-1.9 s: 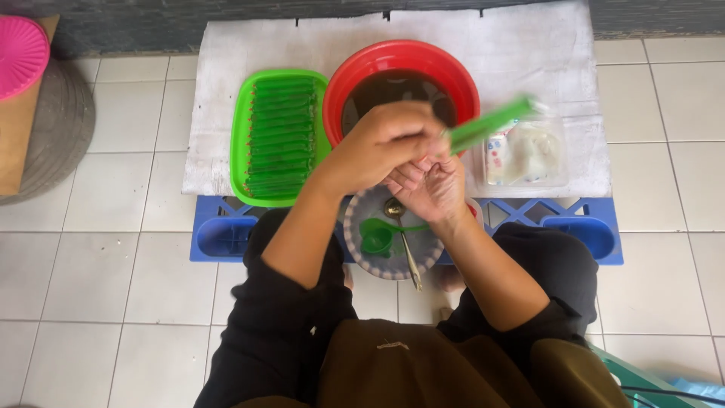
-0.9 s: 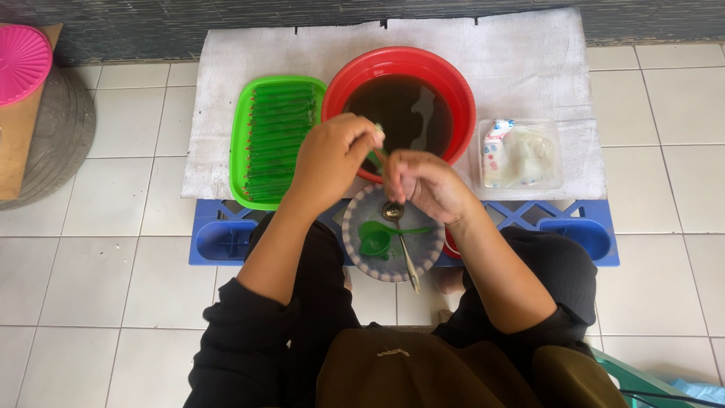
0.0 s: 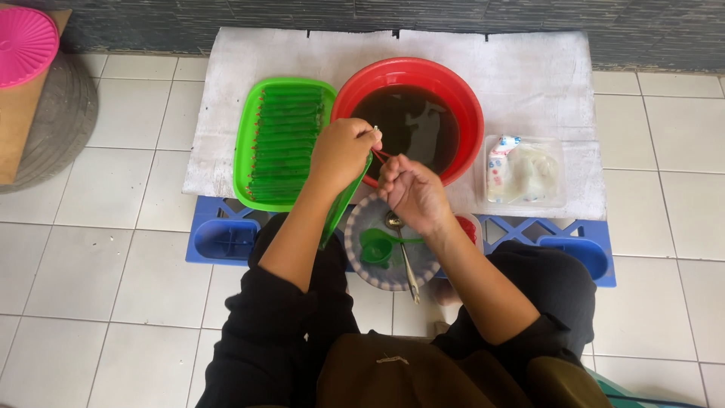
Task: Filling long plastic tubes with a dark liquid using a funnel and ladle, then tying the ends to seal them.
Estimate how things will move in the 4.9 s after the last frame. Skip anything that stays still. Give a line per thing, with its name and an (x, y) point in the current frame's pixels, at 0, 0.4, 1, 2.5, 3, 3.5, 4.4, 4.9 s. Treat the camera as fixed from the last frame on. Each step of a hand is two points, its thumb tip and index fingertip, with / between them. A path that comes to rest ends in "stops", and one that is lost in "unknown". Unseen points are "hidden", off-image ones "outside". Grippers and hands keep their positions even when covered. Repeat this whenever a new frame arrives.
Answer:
filled green plastic tube: (343, 199) (540, 197) (428, 67) (513, 121) (405, 154) (391, 184) (417, 197) (392, 161)
red rubber band: (382, 156) hidden hidden (436, 145) (395, 152) (385, 161) (404, 173) (397, 150)
left hand: (380, 136)/(380, 146) (430, 168)/(430, 180) (437, 136)/(438, 149) (437, 121)/(438, 136) (398, 133)/(403, 142) (379, 152)/(382, 155) (403, 160)/(406, 166) (393, 136)/(399, 146)
right hand: (404, 159)/(396, 169) (456, 159)/(444, 176) (447, 160)/(444, 173) (431, 161)/(413, 165) (412, 158)/(418, 166) (392, 161)/(389, 159) (410, 174)/(411, 180) (391, 167)/(397, 169)

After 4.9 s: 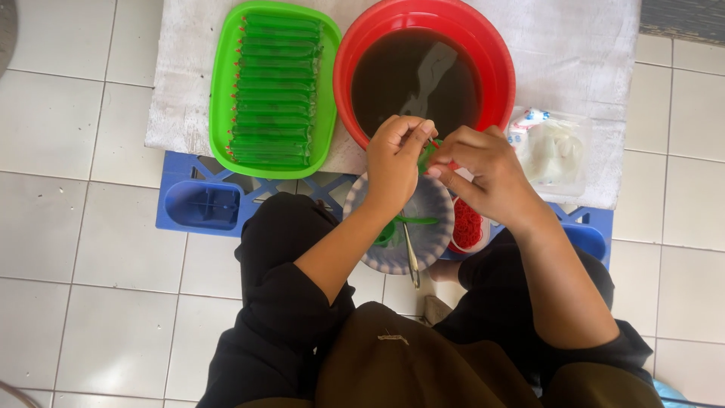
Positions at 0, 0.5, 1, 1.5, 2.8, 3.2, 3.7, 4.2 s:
filled green plastic tube: (426, 156) (423, 137) (431, 148) hidden (420, 143) (426, 144) (429, 177) (432, 185)
red rubber band: (435, 143) (429, 130) hidden hidden hidden hidden (453, 134) (454, 137)
left hand: (430, 121)/(435, 134) (416, 113)/(423, 119) (431, 130)/(435, 135) (438, 130)/(438, 133) (433, 136)/(429, 140) (441, 138)/(440, 124) (461, 153)/(456, 123) (463, 150)/(455, 130)
right hand: (427, 167)/(434, 169) (454, 123)/(436, 125) (437, 147)/(436, 138) (444, 139)/(444, 136) (441, 140)/(446, 144) (446, 136)/(451, 134) (451, 137)/(459, 136) (457, 134)/(461, 134)

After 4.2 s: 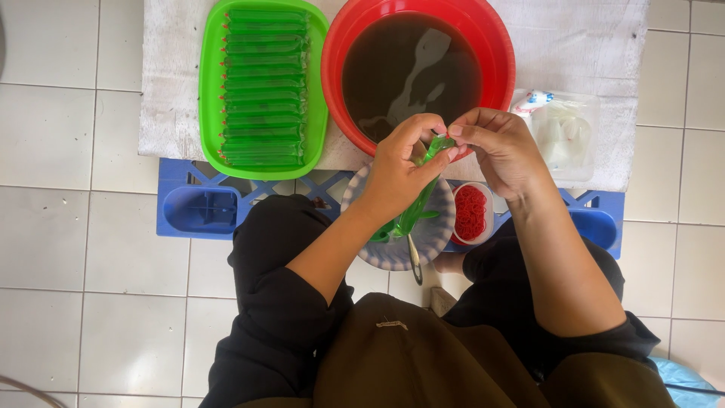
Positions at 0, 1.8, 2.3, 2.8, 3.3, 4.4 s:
filled green plastic tube: (421, 190) (270, 149) (265, 148) (260, 153) stops
red rubber band: (446, 135) (219, 139) hidden hidden hidden hidden
left hand: (455, 150)/(445, 129) (262, 156)/(259, 156) (278, 126)/(242, 125) (277, 138)/(261, 134) (300, 143)/(260, 127) (437, 193)/(432, 181)
right hand: (450, 131)/(454, 131) (436, 116)/(436, 108) (437, 118)/(436, 110) (434, 117)/(432, 110) (463, 102)/(464, 93) (557, 180)/(557, 173)

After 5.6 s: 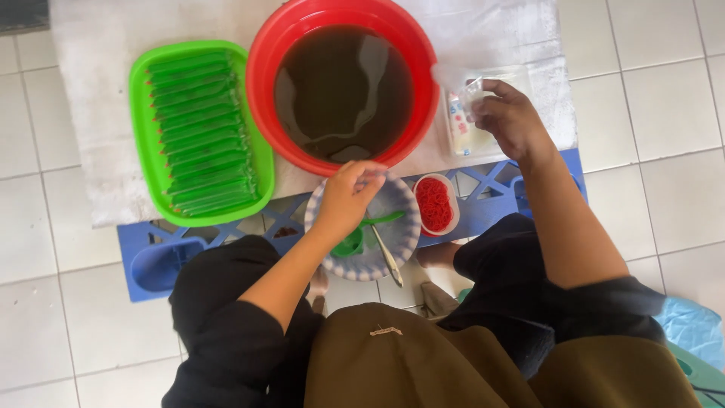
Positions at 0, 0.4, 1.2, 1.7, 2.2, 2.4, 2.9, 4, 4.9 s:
empty clear plastic tube: (455, 75) (350, 161) (331, 118) (361, 147) (333, 140) (329, 135) (325, 134) (345, 149) (355, 169)
green plastic funnel: (348, 241) (348, 241) (348, 241) (348, 241) (348, 241) (348, 241) (361, 197) (365, 115) (357, 126)
left hand: (384, 178)/(383, 168) (329, 152)/(343, 160) (333, 130)/(330, 129) (358, 143)/(356, 134) (334, 134)/(333, 131) (335, 137)/(328, 134) (333, 137)/(326, 138) (355, 156)/(348, 154) (362, 157)/(360, 148)
right hand: (473, 112)/(471, 90) (378, 168)/(357, 163) (358, 147)/(360, 127) (367, 135)/(374, 128) (368, 172)/(363, 174) (367, 242)/(359, 237) (383, 193)/(379, 197) (386, 135)/(392, 137) (372, 156)/(374, 146)

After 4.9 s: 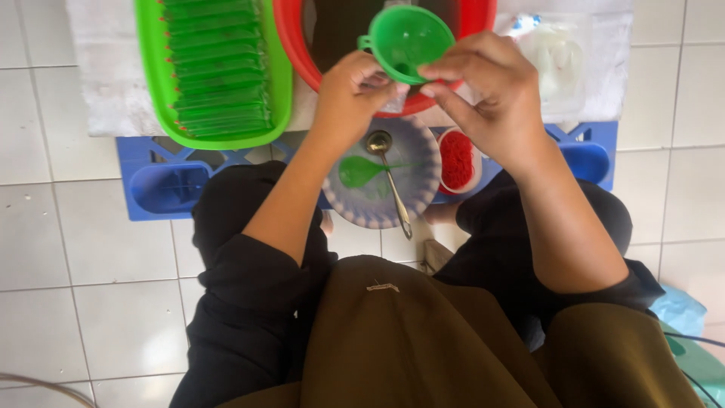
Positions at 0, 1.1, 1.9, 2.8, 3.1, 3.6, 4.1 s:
empty clear plastic tube: (395, 100) (344, 89) (335, 29) (280, 32) outside outside outside
green plastic funnel: (410, 44) outside outside outside outside outside outside
green plastic ladle: (376, 169) (378, 168) (373, 81) outside outside (382, 76) hidden
left hand: (406, 86)/(405, 75) (340, 19)/(337, 9) outside outside outside outside outside
right hand: (428, 80)/(434, 67) (409, 170)/(407, 174) (400, 90)/(408, 85) outside (434, 14)/(435, 13) (411, 84)/(415, 85) (340, 28)/(348, 31)

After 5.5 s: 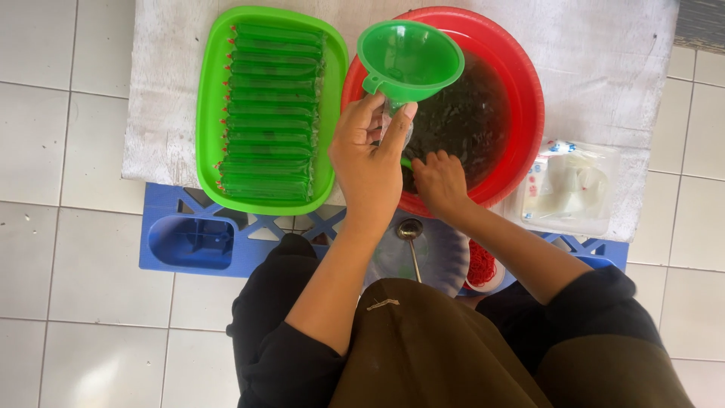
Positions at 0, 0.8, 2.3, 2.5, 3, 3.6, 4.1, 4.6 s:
empty clear plastic tube: (402, 129) (395, 125) (387, 124) (384, 127) (384, 126) (390, 122) stops
green plastic ladle: (406, 162) (442, 98) (473, 107) (464, 118) (442, 145) (415, 178) (437, 151) hidden
right hand: (419, 175)/(422, 172) (453, 110)/(457, 102) (495, 108)/(498, 117) (493, 103)/(493, 98) (432, 103)/(431, 103) (435, 191)/(437, 189) (460, 162)/(464, 160) (463, 90)/(455, 95)

